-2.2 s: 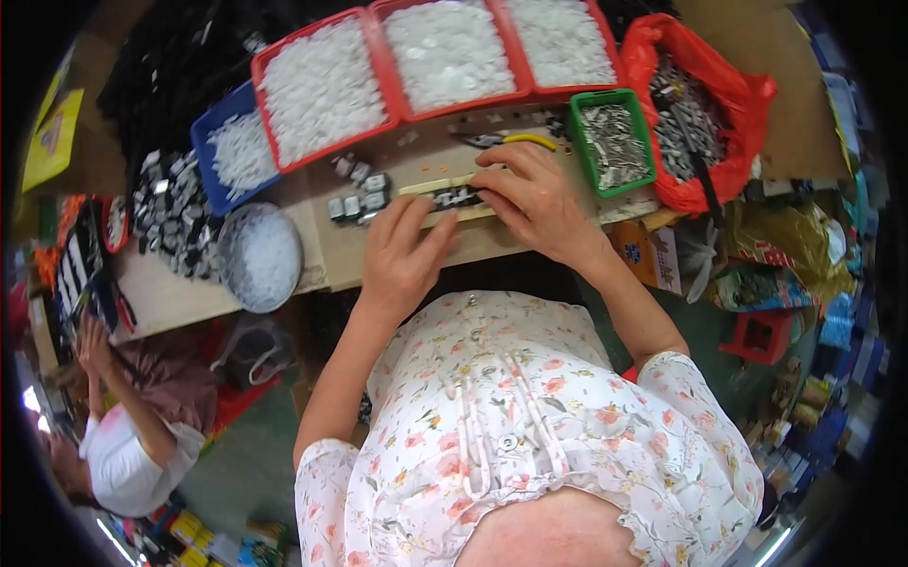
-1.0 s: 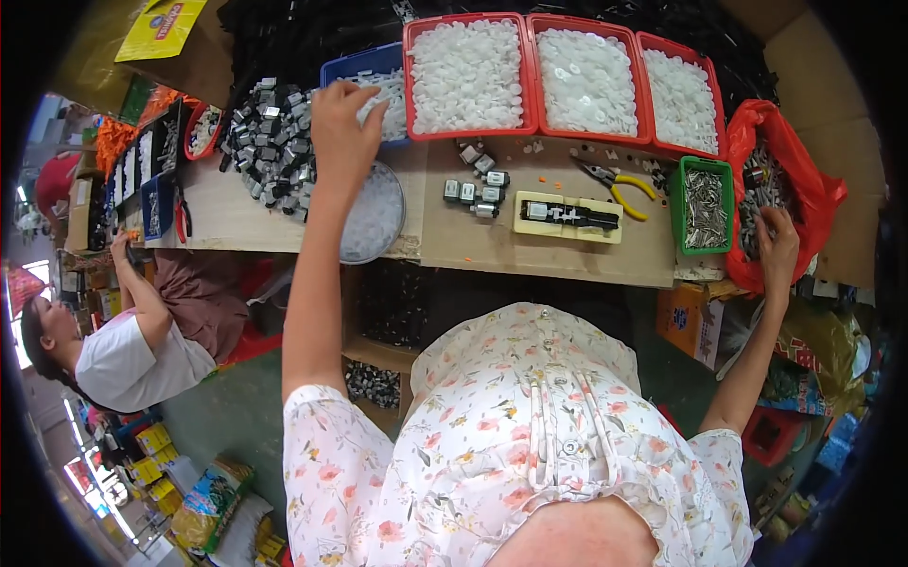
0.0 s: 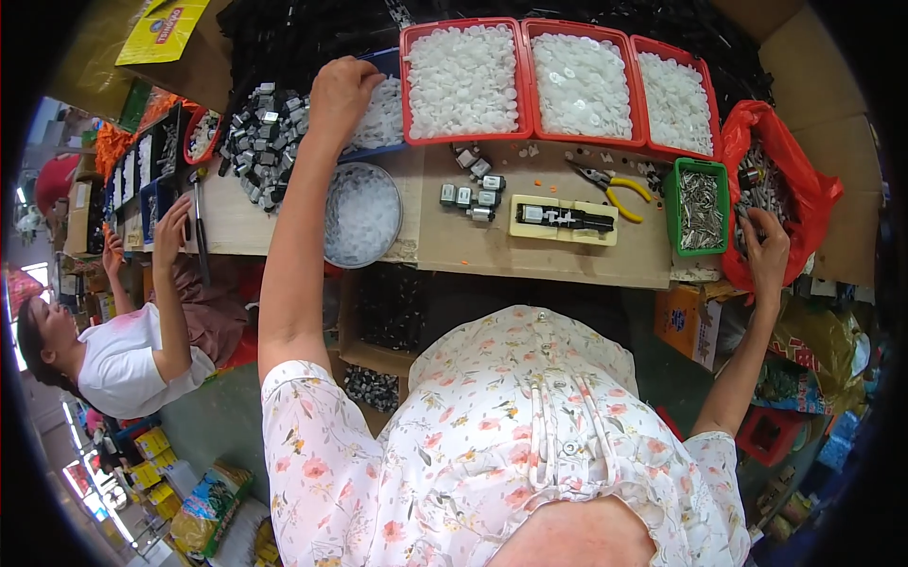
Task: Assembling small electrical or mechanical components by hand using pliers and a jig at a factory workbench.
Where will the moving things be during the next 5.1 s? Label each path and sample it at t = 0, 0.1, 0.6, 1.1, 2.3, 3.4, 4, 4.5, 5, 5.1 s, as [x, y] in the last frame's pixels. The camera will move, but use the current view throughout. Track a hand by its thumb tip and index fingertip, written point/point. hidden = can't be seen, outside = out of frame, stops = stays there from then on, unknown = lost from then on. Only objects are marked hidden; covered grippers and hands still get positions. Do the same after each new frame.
small gray shaft piece: [742, 211] [742, 210] [733, 196] [736, 203] [574, 232] [594, 226] [634, 226] [607, 231] [603, 220] [602, 221]
small white plastic rod: hidden hidden [355, 168] [374, 173] [538, 213] [568, 217] [557, 212] [574, 219] [558, 212] [559, 212]
left hand: [379, 77]/[372, 74] [371, 69]/[363, 67] [351, 163]/[345, 160] [373, 176]/[365, 174] [522, 210]/[521, 199] [559, 218]/[555, 210] [538, 208]/[533, 201] [560, 218]/[554, 208] [555, 217]/[550, 192] [554, 220]/[553, 197]
right hand: [749, 220]/[753, 213] [747, 216]/[752, 209] [738, 207]/[741, 197] [741, 210]/[744, 201] [576, 237]/[568, 221] [588, 250]/[592, 218] [620, 247]/[626, 218] [603, 256]/[607, 225] [613, 240]/[616, 213] [613, 239]/[617, 214]

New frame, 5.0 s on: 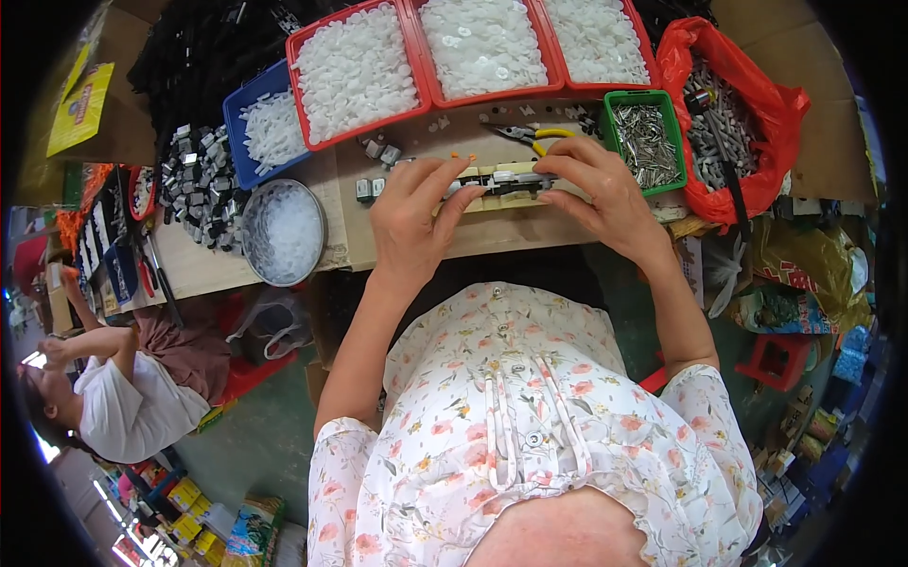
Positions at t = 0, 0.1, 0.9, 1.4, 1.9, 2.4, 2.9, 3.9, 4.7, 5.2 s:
small hammer with black grip: [726, 162] [726, 162] [726, 162] [726, 162] [726, 162] [726, 162] [726, 162] [726, 162] [725, 153] [606, 212]
long black plastic cover: hidden hidden hidden hidden hidden [563, 69] [509, 156] [486, 184] [507, 181] [506, 180]
left hand: [474, 188]/[461, 163] [475, 190]/[468, 167] [497, 190]/[498, 176] [497, 194]/[495, 181] [485, 187]/[481, 164] [464, 140]/[460, 115] [458, 153]/[465, 144] [458, 178]/[445, 158] [489, 197]/[495, 171] [489, 193]/[496, 170]
right hand: [547, 198]/[545, 168] [549, 197]/[547, 169] [539, 194]/[538, 172] [596, 70]/[594, 51] outside [625, 80]/[617, 54] [543, 169]/[541, 135] [510, 197]/[507, 170] [724, 152]/[729, 141] [607, 211]/[607, 193]

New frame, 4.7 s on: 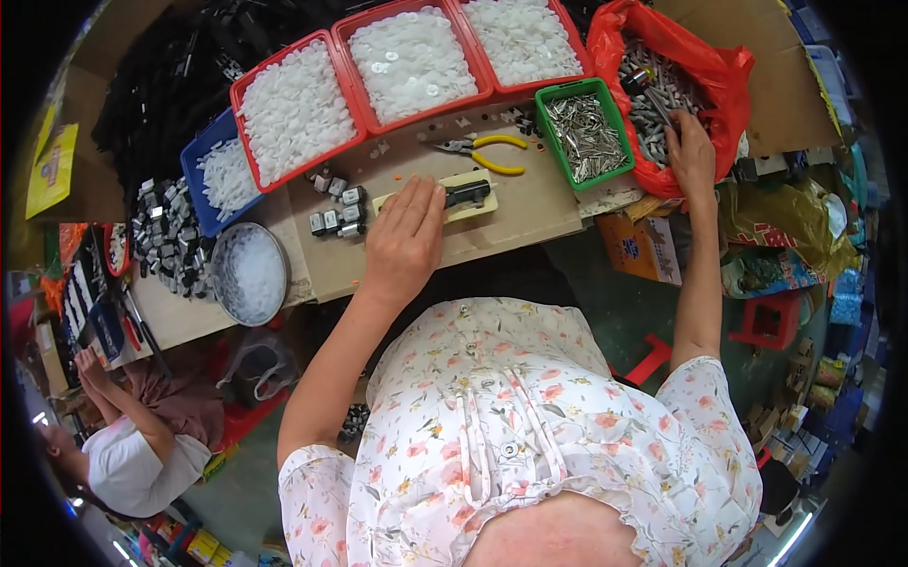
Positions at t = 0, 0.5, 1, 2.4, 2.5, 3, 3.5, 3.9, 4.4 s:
small hammer with black grip: [672, 128] [550, 208] [529, 215] [491, 196] [491, 210] [505, 217] [569, 187] [679, 126] [670, 138]
black plastic housing with motor and gears: [451, 197] [451, 197] [451, 197] [451, 197] [451, 197] [451, 197] [451, 197] [451, 197] [377, 196]
long black plastic cover: [451, 196] [450, 194] [450, 196] [435, 198] [435, 198] [435, 198] [435, 198] [448, 195] [377, 194]
left hand: [436, 214]/[438, 187] [436, 210]/[438, 186] [441, 207]/[440, 186] [443, 247]/[438, 221] [436, 247]/[430, 223] [422, 233]/[420, 208] [439, 226]/[432, 202] [440, 215]/[439, 182] [391, 168]/[388, 155]
right hand: [671, 127]/[675, 115] [553, 207]/[550, 189] [526, 225]/[542, 217] [488, 205]/[493, 187] [495, 214]/[502, 198] [504, 222]/[517, 213] [565, 199]/[577, 196] [673, 117]/[682, 115] [508, 176]/[509, 158]

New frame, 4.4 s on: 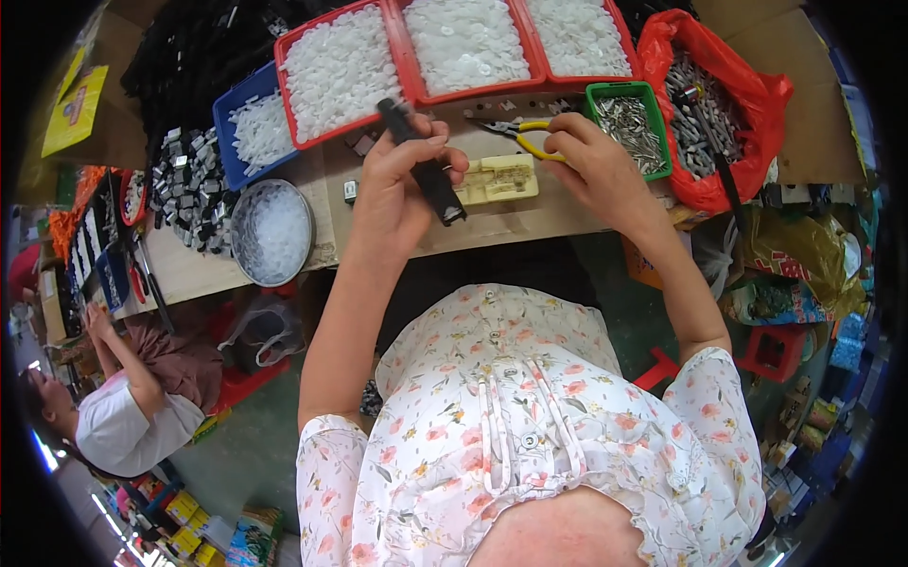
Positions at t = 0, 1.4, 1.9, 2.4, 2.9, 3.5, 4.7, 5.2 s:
yellow-handled pliers: [518, 130] [520, 130] [529, 133] [525, 156] [530, 161] [551, 196] [524, 134] [527, 137]
black plastic housing with motor and gears: [423, 163] [430, 177] [433, 181] [458, 170] [467, 180] [464, 248] hidden hidden
long black plastic cover: [423, 162] [423, 177] [425, 183] [452, 173] [455, 184] [460, 248] hidden hidden
left hand: [442, 136]/[440, 124] [362, 126]/[402, 145] [391, 130]/[425, 141] [468, 168]/[479, 165] [477, 173]/[485, 180] [482, 195]/[498, 230] [328, 112]/[327, 104] outside
right hand: [552, 165]/[556, 146] [547, 157]/[547, 140] [559, 146]/[552, 138] [557, 174]/[535, 161] [553, 181]/[541, 166] [570, 206]/[562, 198] [557, 158]/[544, 132] [552, 171]/[536, 136]

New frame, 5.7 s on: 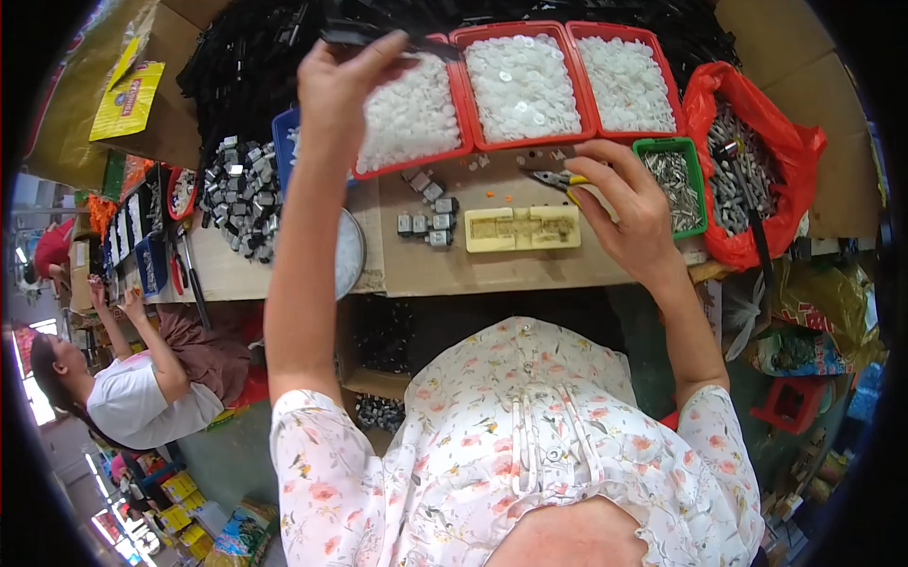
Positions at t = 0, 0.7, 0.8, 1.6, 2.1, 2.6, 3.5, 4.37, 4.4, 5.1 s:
long black plastic housing shell: [390, 40] [519, 230] [517, 230] [509, 230] [509, 241] [502, 231] [505, 230] [517, 230] stops
small silver motor: [440, 238] [440, 238] [440, 238] [442, 223] [492, 232] [485, 228] hidden [481, 229] [481, 229] hidden
left hand: [397, 36]/[392, 35] [445, 244]/[440, 226] [444, 245]/[440, 228] [442, 240]/[442, 213] [478, 238]/[481, 213] [462, 242]/[462, 222] [475, 248]/[483, 224] [411, 128]/[412, 124] [411, 128]/[412, 124] [511, 191]/[515, 192]
right hand: [584, 190]/[574, 163] [565, 244]/[549, 227] [565, 243]/[545, 226] [557, 245]/[542, 227] [503, 250]/[503, 218] [496, 239]/[496, 216] [496, 235]/[493, 215] [682, 185]/[685, 179] [682, 184]/[685, 178] [553, 209]/[554, 204]

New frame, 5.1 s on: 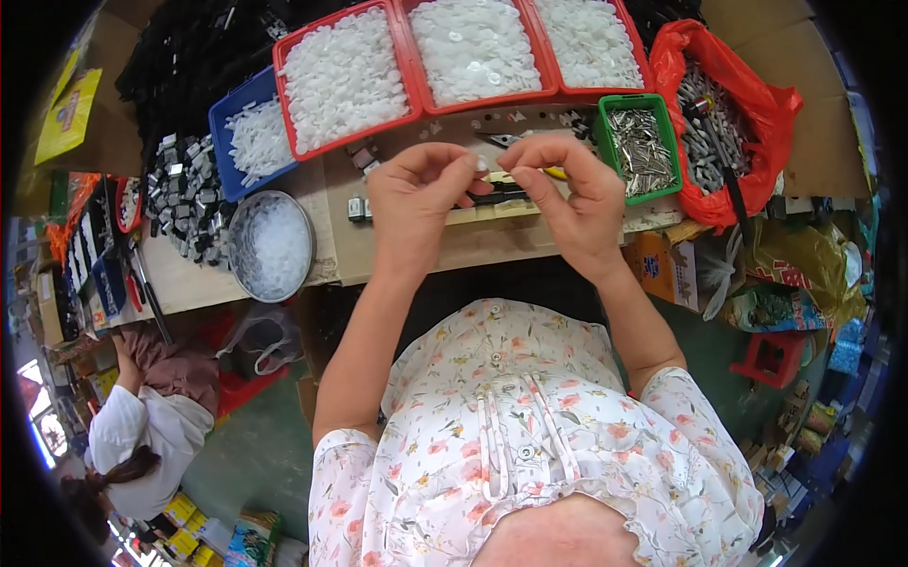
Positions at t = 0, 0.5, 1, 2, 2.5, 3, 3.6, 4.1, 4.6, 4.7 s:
small white plastic gear: [482, 164] [494, 175] [505, 179] [479, 200] [458, 197] stops
small metal pin: [502, 173] [500, 179] [508, 181] [481, 205] [463, 199] [464, 197] hidden hidden hidden hidden
left hand: [467, 155]/[471, 156] [483, 166]/[488, 168] [491, 174]/[496, 168] [481, 225]/[469, 190] [463, 236]/[458, 207] [465, 237]/[463, 203] [468, 198]/[459, 176] [488, 63]/[498, 57] [491, 47]/[495, 43] [492, 44]/[495, 35]
right hand: [516, 171]/[517, 165] [503, 187]/[513, 175] [506, 192]/[515, 180] [493, 202]/[494, 191] [479, 195]/[477, 183] [480, 193]/[477, 183] [645, 141]/[648, 132] [645, 144]/[647, 139] [639, 142]/[642, 133] [639, 141]/[640, 132]

